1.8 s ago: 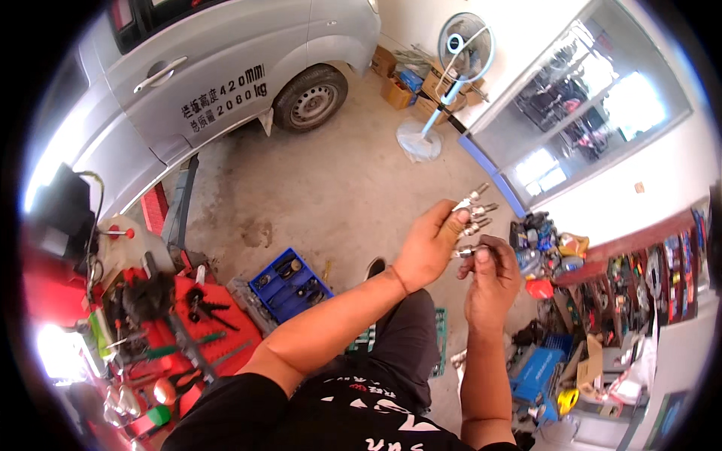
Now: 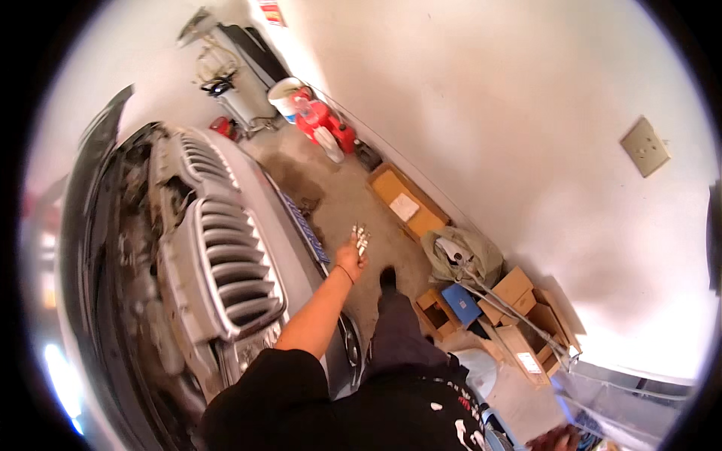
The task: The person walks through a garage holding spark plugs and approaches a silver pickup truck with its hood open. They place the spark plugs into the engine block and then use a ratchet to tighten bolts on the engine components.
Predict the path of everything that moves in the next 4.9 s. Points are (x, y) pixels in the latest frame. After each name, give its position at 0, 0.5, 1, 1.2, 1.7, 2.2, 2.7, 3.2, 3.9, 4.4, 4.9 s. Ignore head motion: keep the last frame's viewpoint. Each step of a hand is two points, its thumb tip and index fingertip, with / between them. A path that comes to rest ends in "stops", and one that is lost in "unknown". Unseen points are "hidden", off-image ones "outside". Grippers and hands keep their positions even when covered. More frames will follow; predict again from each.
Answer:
bunch of spark plugs: (360, 240) (331, 119) (253, 69) (239, 67) (188, 84) (139, 119) (108, 171) (102, 218) (100, 248) (108, 224) (103, 220)
single spark plug: hidden (375, 111) (263, 75) (237, 71) (197, 68) (145, 113) (112, 167) hidden hidden hidden hidden
silver truck driver's door: hidden hidden hidden hidden (121, 196) (121, 196) (121, 196) (121, 196) (128, 181) (163, 134) (163, 134)
left hand: (350, 232)/(358, 240) (329, 115)/(336, 119) (250, 72)/(258, 73) (237, 69)/(243, 72) (189, 86)/(194, 85) (138, 120)/(141, 120) (107, 172)/(110, 171) (101, 220)/(103, 217) (100, 247)/(101, 246) (109, 223)/(110, 223) (104, 218)/(106, 220)
right hand: (548, 434)/(560, 421) (374, 111)/(376, 110) (265, 75)/(267, 76) (246, 71)/(247, 71) (197, 71)/(197, 70) (145, 114)/(145, 115) (114, 164)/(113, 168) (80, 233)/(80, 240) (84, 220)/(84, 222) (91, 240)/(92, 240) (101, 244)/(102, 245)

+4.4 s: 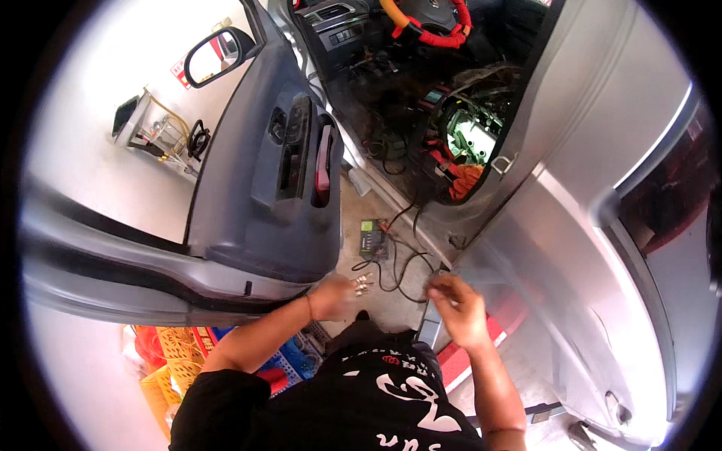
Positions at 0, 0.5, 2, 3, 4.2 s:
bunch of spark plugs: (361, 285) (348, 232) (414, 135) (397, 145) (409, 144)
left hand: (357, 285)/(358, 294) (341, 229)/(346, 241) (409, 132)/(411, 143) (395, 145)/(397, 150) (402, 148)/(399, 148)
right hand: (434, 299)/(433, 290) (429, 240)/(428, 238) (421, 142)/(422, 148) (493, 164)/(494, 167) (433, 146)/(436, 149)

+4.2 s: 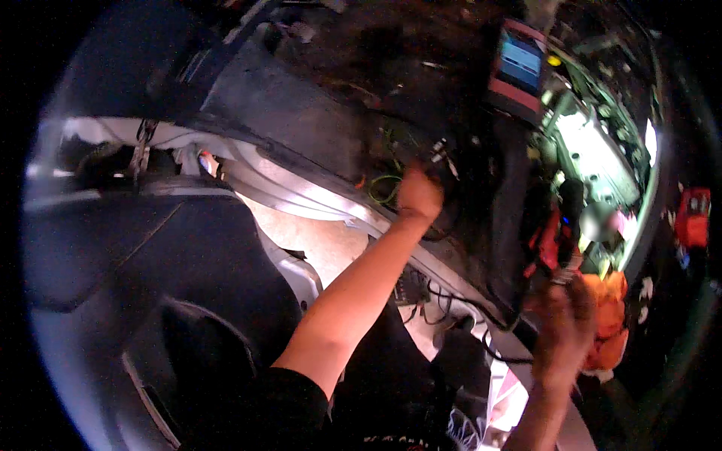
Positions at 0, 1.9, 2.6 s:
single spark plug: (566, 271) outside outside
left hand: (431, 171)/(422, 165) outside outside
right hand: (555, 289)/(555, 276) outside outside

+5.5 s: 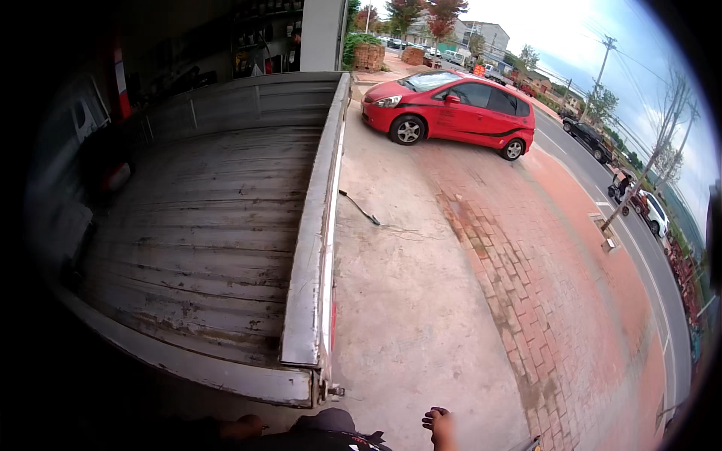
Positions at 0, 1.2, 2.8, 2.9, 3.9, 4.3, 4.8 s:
single spark plug: hidden (405, 189) (331, 89) (323, 86) hidden hidden (268, 99)
ratchet wrench: hidden hidden (260, 101) (260, 101) (254, 120) (248, 117) (250, 115)
flexible magnetic pickup tool: hidden hidden (264, 103) (264, 103) (251, 130) (248, 124) (244, 124)
left hand: (269, 423)/(266, 426) (408, 188)/(406, 191) (332, 88)/(333, 89) (325, 85)/(325, 86) (270, 96)/(271, 96) stops
right hand: (437, 417)/(436, 415) (467, 183)/(466, 185) (334, 83)/(334, 84) (317, 79)/(317, 80) (257, 123)/(257, 124) (250, 121)/(248, 121) (248, 121)/(247, 122)

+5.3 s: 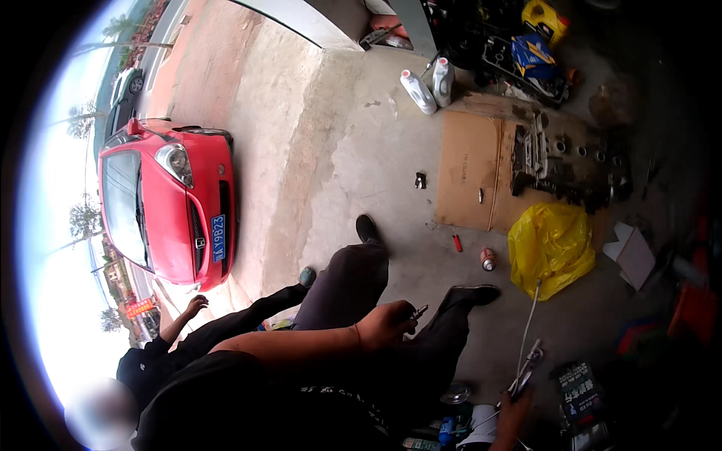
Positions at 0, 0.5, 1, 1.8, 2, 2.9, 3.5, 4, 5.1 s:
single spark plug: (417, 313) (207, 118) (194, 116) outside outside hidden hidden hidden hidden
ratchet wrench: (522, 378) (297, 135) (223, 14) outside outside hidden hidden hidden hidden
flexible magnetic pickup tool: (527, 329) (278, 111) (235, 22) outside outside hidden hidden hidden hidden
left hand: (413, 326)/(412, 323) (201, 124)/(210, 124) (194, 115)/(198, 118) outside outside unknown
right hand: (507, 396)/(517, 387) (294, 164)/(314, 148) (217, 19)/(227, 14) outside outside unknown

